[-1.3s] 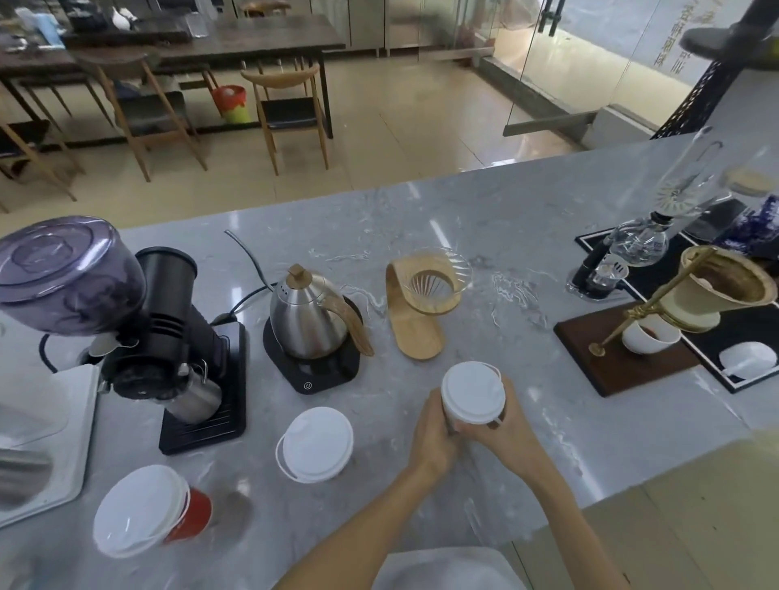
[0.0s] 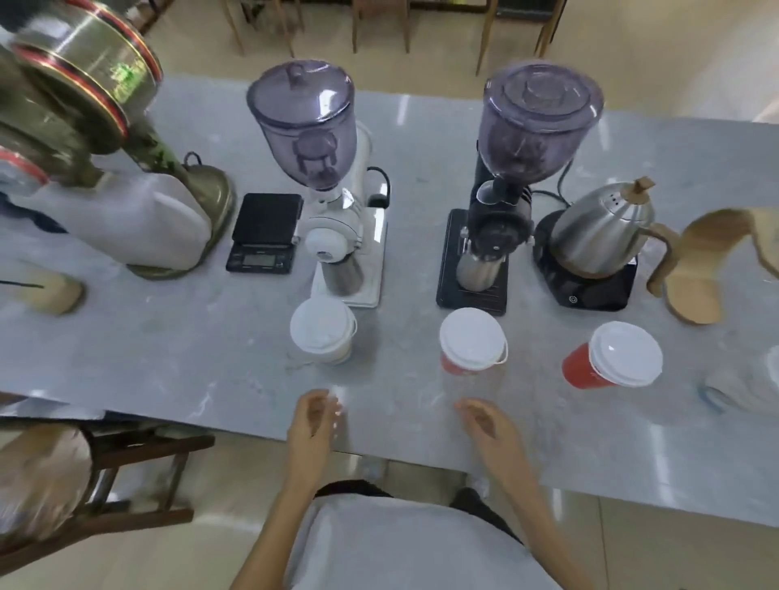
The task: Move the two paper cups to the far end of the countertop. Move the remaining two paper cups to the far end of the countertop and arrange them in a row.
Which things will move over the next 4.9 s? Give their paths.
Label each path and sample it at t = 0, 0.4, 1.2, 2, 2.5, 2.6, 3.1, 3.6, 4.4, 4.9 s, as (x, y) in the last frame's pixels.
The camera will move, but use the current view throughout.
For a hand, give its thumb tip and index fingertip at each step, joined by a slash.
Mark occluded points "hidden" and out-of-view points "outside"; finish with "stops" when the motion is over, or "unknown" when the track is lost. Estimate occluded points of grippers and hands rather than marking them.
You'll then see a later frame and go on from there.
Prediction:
white paper cup with lid: (324, 331) (325, 332) (753, 172) (616, 103) (594, 120) (592, 119) (592, 118) (588, 123) stops
red paper cup with white lid: (471, 343) (471, 340) outside (710, 103) (657, 127) (659, 127) (666, 133) stops
left hand: (334, 403)/(334, 392) (347, 362)/(316, 316) outside/(741, 133) (636, 126)/(604, 90) (604, 145)/(596, 121) (609, 144)/(591, 116) (617, 140)/(585, 120) (639, 101)/(636, 102) (636, 422)/(656, 401) (618, 401)/(605, 321)
right hand: (464, 417)/(460, 403) (435, 372)/(489, 332) outside (689, 123)/(722, 94) (639, 147)/(668, 119) (642, 146)/(669, 119) (647, 150)/(681, 125) (752, 121)/(748, 127) outside/(766, 460) (752, 413)/outside

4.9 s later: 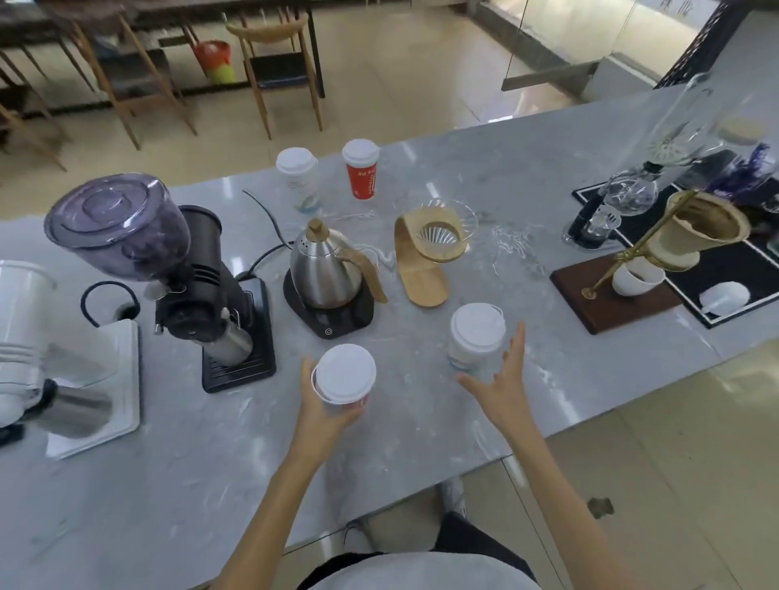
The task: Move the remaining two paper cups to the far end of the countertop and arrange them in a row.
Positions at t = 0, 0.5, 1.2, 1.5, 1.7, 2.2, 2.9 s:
white paper cup with lid: (475, 335) (508, 324) (507, 107) (490, 140) (485, 132) (480, 146) (477, 153)
red paper cup with white lid: (344, 377) (373, 365) (424, 87) (420, 125) (422, 130) (417, 141) (413, 157)
left hand: (365, 414)/(322, 352) (402, 388)/(383, 364) (442, 118)/(416, 82) (433, 151)/(413, 123) (431, 163)/(424, 134) (428, 166)/(409, 139) (428, 181)/(399, 169)
right hand: (454, 375)/(515, 326) (490, 349)/(529, 294) (497, 117)/(520, 84) (479, 145)/(505, 125) (473, 140)/(498, 117) (470, 159)/(495, 129) (465, 176)/(477, 168)

